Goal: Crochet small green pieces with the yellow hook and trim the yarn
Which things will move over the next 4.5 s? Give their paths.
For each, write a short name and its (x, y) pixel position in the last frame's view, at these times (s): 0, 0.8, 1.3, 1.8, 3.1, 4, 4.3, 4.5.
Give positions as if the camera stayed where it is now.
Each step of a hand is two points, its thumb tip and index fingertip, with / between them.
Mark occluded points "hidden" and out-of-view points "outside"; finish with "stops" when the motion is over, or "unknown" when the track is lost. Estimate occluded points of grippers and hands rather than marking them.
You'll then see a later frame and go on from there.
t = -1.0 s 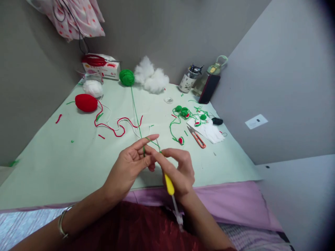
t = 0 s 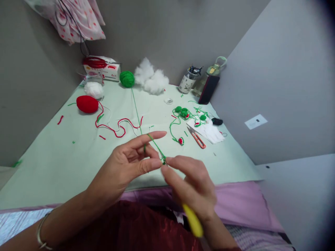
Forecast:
yellow crochet hook: (192, 218) (194, 161) (192, 148) (186, 157) (194, 152) (235, 158) (207, 188) (184, 192)
small green crochet piece: (164, 161) (156, 152) (155, 155) (160, 159) (154, 151) (191, 178) (164, 158) (165, 157)
green yarn ball: (127, 79) (127, 79) (127, 79) (127, 79) (127, 79) (119, 83) stops
left hand: (164, 158)/(164, 135) (156, 149)/(160, 138) (155, 152)/(159, 137) (159, 156)/(161, 143) (152, 149)/(158, 141) (192, 177)/(196, 143) (165, 154)/(165, 134) (162, 152)/(166, 138)
right hand: (167, 173)/(158, 168) (173, 153)/(166, 149) (177, 148)/(170, 150) (168, 153)/(161, 154) (176, 149)/(171, 147) (223, 166)/(214, 169) (174, 169)/(166, 164) (169, 165)/(158, 162)

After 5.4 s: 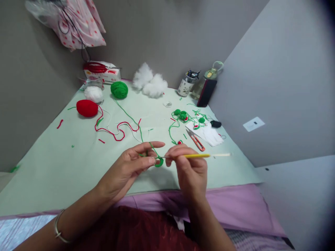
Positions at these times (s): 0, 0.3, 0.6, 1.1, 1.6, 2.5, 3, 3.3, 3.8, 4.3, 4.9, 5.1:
yellow crochet hook: (195, 156) (194, 151) (174, 191) (175, 186) (198, 159) (184, 158) (183, 162) (184, 160) (186, 157) (184, 155) (183, 160) (185, 155)
small green crochet piece: (159, 162) (159, 162) (160, 158) (159, 153) (158, 155) (161, 157) (160, 159) (163, 159) (166, 157) (166, 155) (161, 156) (162, 156)
left hand: (158, 158)/(162, 145) (158, 155)/(162, 143) (158, 153)/(162, 140) (160, 154)/(160, 138) (158, 154)/(163, 141) (161, 155)/(163, 139) (158, 151)/(164, 140) (162, 157)/(165, 141) (162, 156)/(165, 138) (159, 153)/(161, 139) (161, 152)/(160, 139) (162, 154)/(159, 136)
right hand: (177, 155)/(170, 157) (182, 152)/(172, 154) (163, 168)/(153, 163) (162, 162)/(154, 158) (178, 153)/(174, 152) (162, 157)/(164, 154) (164, 157)/(166, 154) (164, 157)/(167, 155) (168, 153)/(171, 152) (168, 150)/(172, 149) (164, 153)/(165, 151) (167, 152)/(165, 149)

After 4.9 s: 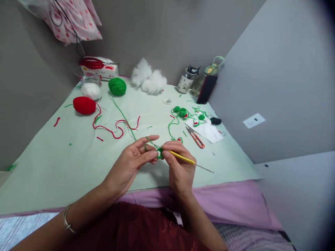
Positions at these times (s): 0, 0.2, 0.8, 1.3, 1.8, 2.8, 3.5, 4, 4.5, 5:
yellow crochet hook: (182, 158) (184, 152) (199, 155) (200, 154) (200, 150) (195, 151) (192, 152) (191, 147) (198, 150) (167, 190)
small green crochet piece: (160, 153) (161, 153) (160, 156) (159, 155) (154, 150) (161, 158) (159, 156) (158, 158) (159, 160) (160, 156)
left hand: (160, 150)/(159, 136) (161, 152)/(159, 133) (159, 152)/(159, 136) (158, 150)/(159, 136) (155, 148)/(160, 139) (161, 155)/(160, 137) (161, 154)/(164, 138) (160, 155)/(164, 139) (161, 155)/(165, 140) (160, 153)/(163, 138)
right hand: (163, 150)/(164, 148) (166, 149)/(164, 146) (178, 154)/(170, 153) (180, 153)/(171, 152) (182, 147)/(176, 147) (176, 152)/(168, 152) (173, 151)/(167, 151) (179, 147)/(172, 150) (181, 151)/(173, 151) (161, 168)/(150, 166)

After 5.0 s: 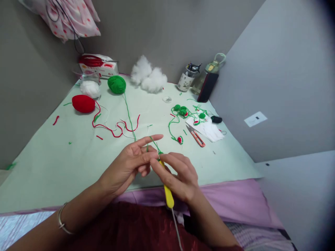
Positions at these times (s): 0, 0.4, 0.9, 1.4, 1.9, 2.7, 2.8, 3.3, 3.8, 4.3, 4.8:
yellow crochet hook: (167, 190) (192, 161) (201, 147) (196, 147) (199, 149) (197, 150) (192, 159) (197, 154) (199, 153) (197, 149) (195, 150)
left hand: (161, 152)/(163, 136) (162, 155)/(162, 134) (156, 153)/(163, 146) (159, 154)/(164, 140) (160, 152)/(161, 139) (160, 153)/(164, 143) (163, 157)/(166, 142) (162, 156)/(165, 141) stops
right hand: (162, 167)/(150, 165) (171, 155)/(163, 153) (185, 145)/(178, 147) (182, 149)/(173, 151) (181, 149)/(172, 150) (181, 149)/(175, 151) (171, 155)/(166, 155) (176, 153)/(169, 154) (176, 154)/(168, 154) (179, 152)/(170, 153) unknown

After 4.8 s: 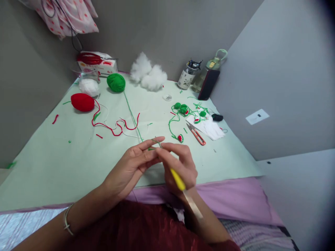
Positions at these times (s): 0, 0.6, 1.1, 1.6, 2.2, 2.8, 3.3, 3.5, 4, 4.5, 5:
yellow crochet hook: (194, 148) (191, 150) (192, 149) (192, 146) (163, 168) (158, 155) (156, 149) (157, 149) (152, 149) (153, 152) (153, 153)
small green crochet piece: (158, 156) (156, 153) (158, 152) (159, 154) (153, 146) (158, 135) (152, 134) stops
orange thread snips: (196, 134) (196, 134) (196, 134) (196, 134) (196, 134) (196, 134) (193, 128) (191, 127) (193, 127) (182, 132) (162, 134)
left hand: (160, 148)/(163, 137) (159, 150)/(160, 135) (160, 149)/(159, 130) (161, 150)/(161, 134) (154, 141)/(155, 128) (161, 133)/(163, 118) (155, 129)/(157, 122) (153, 129)/(155, 122) (150, 127)/(153, 120) (152, 131)/(155, 124) (151, 131)/(154, 123)

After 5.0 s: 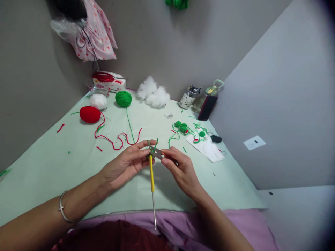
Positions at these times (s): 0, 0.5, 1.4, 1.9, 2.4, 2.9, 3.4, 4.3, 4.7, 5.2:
yellow crochet hook: (152, 174) (152, 175) (190, 174) (187, 169) (173, 209) (183, 189) (192, 170) (171, 214) (169, 209) (193, 175)
small green crochet piece: (152, 151) (152, 155) (163, 170) (158, 170) (160, 169) (159, 170) (159, 171) (161, 172) (161, 168) (161, 174)
orange thread snips: (163, 155) (164, 157) (191, 154) stops
left hand: (153, 150)/(156, 142) (154, 152)/(158, 144) (164, 170)/(160, 145) (157, 166)/(157, 148) (158, 167)/(161, 152) (160, 167)/(163, 153) (160, 168)/(161, 151) (159, 167)/(161, 152) (160, 170)/(160, 148) (162, 172)/(164, 154)
right hand: (161, 157)/(155, 154) (162, 157)/(156, 157) (170, 167)/(163, 164) (173, 165)/(165, 165) (163, 179)/(154, 172) unknown

